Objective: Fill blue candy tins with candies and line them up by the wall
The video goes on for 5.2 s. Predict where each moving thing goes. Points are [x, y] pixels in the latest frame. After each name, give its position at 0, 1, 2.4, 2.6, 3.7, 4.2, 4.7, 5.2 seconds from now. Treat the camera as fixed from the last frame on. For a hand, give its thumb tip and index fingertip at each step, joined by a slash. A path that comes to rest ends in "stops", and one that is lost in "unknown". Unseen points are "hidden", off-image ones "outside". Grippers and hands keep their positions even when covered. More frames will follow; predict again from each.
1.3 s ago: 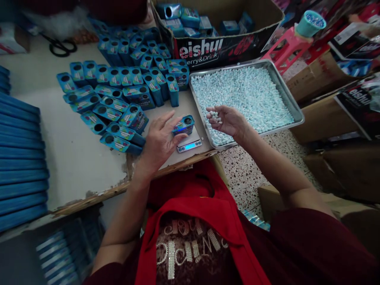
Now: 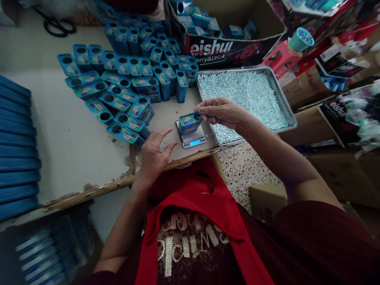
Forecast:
blue candy tin: [191, 123] [191, 123] outside outside hidden hidden hidden hidden
blue candy tin: [182, 85] [182, 85] [182, 85] [182, 85] [182, 85] [182, 85] [182, 85] [193, 123]
left hand: [175, 141]/[172, 129] [185, 130]/[182, 116] outside outside [134, 153]/[142, 144] [131, 160]/[137, 151] [176, 137]/[173, 128] [195, 124]/[203, 114]
right hand: [192, 109]/[196, 113] [185, 83]/[184, 78] [236, 87]/[245, 101] [243, 88]/[246, 105] [206, 114]/[203, 116] [204, 117]/[196, 122] [201, 104]/[195, 105] [212, 128]/[212, 114]

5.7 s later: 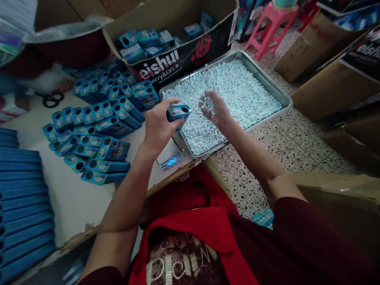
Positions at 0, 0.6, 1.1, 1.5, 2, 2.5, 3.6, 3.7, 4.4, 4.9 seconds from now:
blue candy tin: [178, 112] [190, 114] [190, 107] [195, 113] [189, 110] [153, 143] stops
handful of pale blue candies: [207, 105] [206, 95] [222, 94] [216, 94] [216, 91] hidden hidden hidden hidden hidden
left hand: [184, 120]/[181, 102] [194, 120]/[191, 99] [197, 114]/[191, 97] [198, 119]/[196, 101] [193, 116]/[187, 98] [162, 143]/[151, 135] [154, 171]/[154, 165] [155, 171]/[154, 165] stops
right hand: [195, 87]/[196, 101] [190, 65]/[187, 78] [211, 73]/[208, 88] [216, 63]/[209, 84] [216, 67]/[212, 78] [189, 122]/[188, 119] [157, 119]/[159, 119] [154, 119]/[159, 118] [167, 133]/[161, 134] [162, 129]/[156, 129]

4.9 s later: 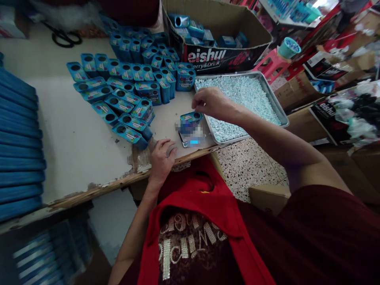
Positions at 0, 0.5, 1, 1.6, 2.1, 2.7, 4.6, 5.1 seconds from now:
blue candy tin: [191, 121] [191, 121] [191, 121] [191, 121] [191, 121] [191, 121] outside hidden
left hand: [173, 147]/[175, 144] [171, 147]/[172, 145] [171, 147]/[172, 145] [172, 147]/[173, 145] [172, 147]/[173, 144] [172, 147]/[173, 144] outside [58, 85]/[26, 74]
right hand: [197, 110]/[195, 107] [221, 125]/[216, 120] [218, 115]/[222, 114] [196, 111]/[203, 104] [193, 117]/[196, 111] [195, 112]/[198, 105] [220, 102]/[229, 96] [220, 107]/[221, 103]

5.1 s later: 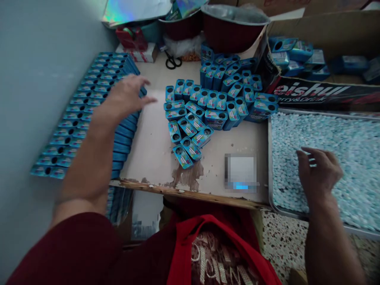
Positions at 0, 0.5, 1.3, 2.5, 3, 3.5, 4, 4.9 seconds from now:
blue candy tin: [183, 157] [173, 157] [246, 169] stops
handful of pale blue candies: hidden hidden hidden [332, 169] [313, 171] [276, 161] [284, 152] [318, 157]
left hand: [157, 103]/[145, 93] [184, 161]/[161, 143] [233, 179]/[233, 155] [221, 178]/[220, 168] [221, 176]/[217, 164] [214, 175]/[210, 165] [215, 175]/[212, 164] [234, 162]/[232, 159]
right hand: [296, 156]/[299, 150] [307, 148]/[302, 148] [272, 140]/[277, 133] [343, 153]/[325, 158] [321, 154]/[308, 159] [320, 138]/[274, 151] [320, 117]/[286, 139] [326, 130]/[316, 148]

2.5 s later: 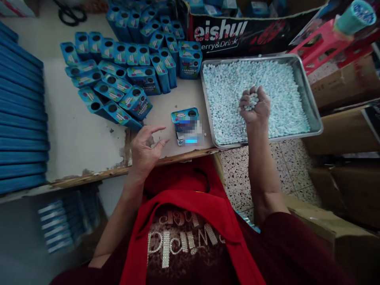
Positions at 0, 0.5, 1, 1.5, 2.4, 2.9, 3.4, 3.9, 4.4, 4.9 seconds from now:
handful of pale blue candies: [251, 101] [238, 105] [197, 96] [209, 91] [242, 95] [241, 97] stops
left hand: [168, 136]/[165, 128] [169, 135]/[163, 125] [162, 137]/[157, 129] [163, 136]/[159, 128] [175, 117]/[172, 114] [174, 118]/[173, 115] [179, 111]/[176, 111] [178, 103]/[175, 104] [184, 147]/[177, 150] [187, 148]/[186, 151]
right hand: [254, 84]/[247, 95] [236, 86]/[235, 98] [209, 51]/[197, 90] [219, 41]/[209, 78] [241, 67]/[240, 87] [239, 71]/[239, 88] [239, 70]/[239, 89] [240, 72]/[239, 89] [239, 79]/[242, 89] [236, 79]/[241, 90]

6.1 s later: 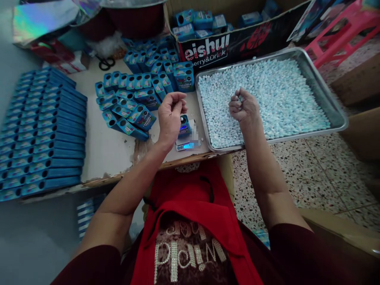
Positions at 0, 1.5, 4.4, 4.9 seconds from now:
handful of pale blue candies: [239, 100] [213, 115] hidden hidden
left hand: [183, 98]/[184, 98] [172, 145]/[171, 136] unknown
right hand: [236, 86]/[237, 92] [200, 108]/[200, 107] unknown

